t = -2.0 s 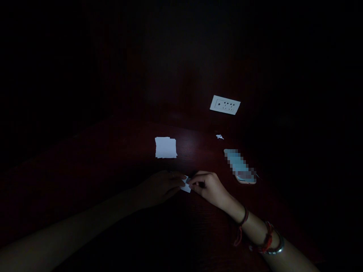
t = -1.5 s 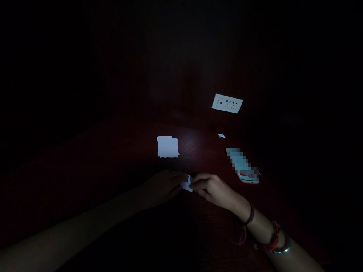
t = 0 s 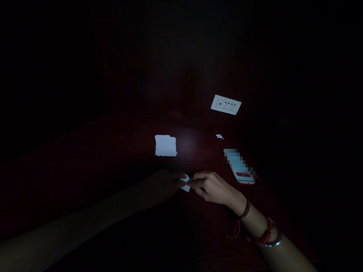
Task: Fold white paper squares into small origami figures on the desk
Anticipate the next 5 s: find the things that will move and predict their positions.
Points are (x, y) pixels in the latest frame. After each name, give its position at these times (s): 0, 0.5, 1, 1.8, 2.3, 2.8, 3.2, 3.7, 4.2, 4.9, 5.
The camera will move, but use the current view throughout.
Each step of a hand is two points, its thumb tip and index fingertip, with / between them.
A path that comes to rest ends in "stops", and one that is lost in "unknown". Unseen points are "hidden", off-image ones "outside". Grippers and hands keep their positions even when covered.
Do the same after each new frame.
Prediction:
left hand: (176, 188)/(187, 185) (175, 189)/(184, 185) (178, 199)/(186, 189) (180, 197)/(190, 187) (181, 196)/(191, 187) (182, 198)/(193, 189) (182, 198)/(193, 189) (180, 192)/(191, 186) (178, 192)/(190, 185) stops
right hand: (196, 189)/(188, 189) (197, 187)/(190, 188) (197, 188)/(191, 187) (201, 185)/(194, 180) (197, 185)/(193, 186) (195, 181)/(195, 183) (196, 180)/(196, 183) (197, 184)/(190, 184) (198, 189)/(188, 188) (198, 189)/(191, 188) (199, 189)/(192, 189)

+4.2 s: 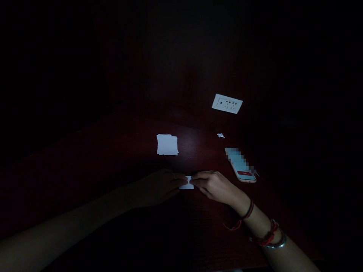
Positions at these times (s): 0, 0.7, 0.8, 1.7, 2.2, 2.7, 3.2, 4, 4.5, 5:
right hand: (199, 187)/(189, 185) (199, 186)/(192, 185) (199, 186)/(193, 186) (201, 186)/(194, 187) (199, 188)/(190, 186) (199, 188)/(191, 188) (202, 188)/(193, 189) (197, 184)/(191, 179) (196, 181)/(195, 177) (195, 183)/(192, 180)

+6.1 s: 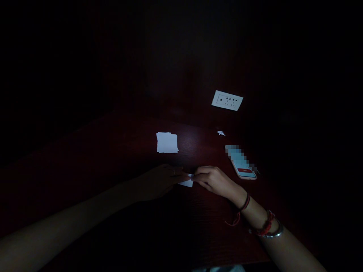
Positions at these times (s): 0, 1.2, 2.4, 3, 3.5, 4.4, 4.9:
right hand: (197, 181)/(192, 183) (202, 182)/(194, 182) (204, 176)/(196, 173) (197, 179)/(194, 179) stops

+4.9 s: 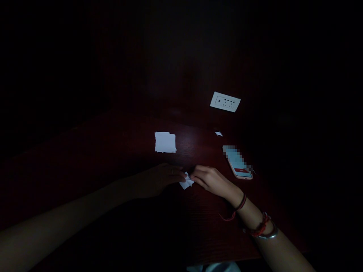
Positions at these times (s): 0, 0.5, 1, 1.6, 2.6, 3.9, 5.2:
right hand: (194, 179)/(192, 181) (195, 177)/(193, 179) (195, 175)/(192, 174) (198, 180)/(188, 181) stops

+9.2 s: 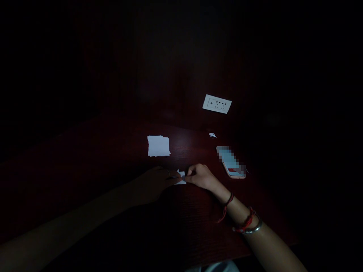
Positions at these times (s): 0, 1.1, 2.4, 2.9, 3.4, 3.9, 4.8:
right hand: (186, 179)/(187, 179) (192, 184)/(186, 184) (187, 177)/(185, 178) (187, 178)/(185, 178) (190, 177)/(184, 178) (191, 181)/(183, 180) (186, 177)/(185, 178)

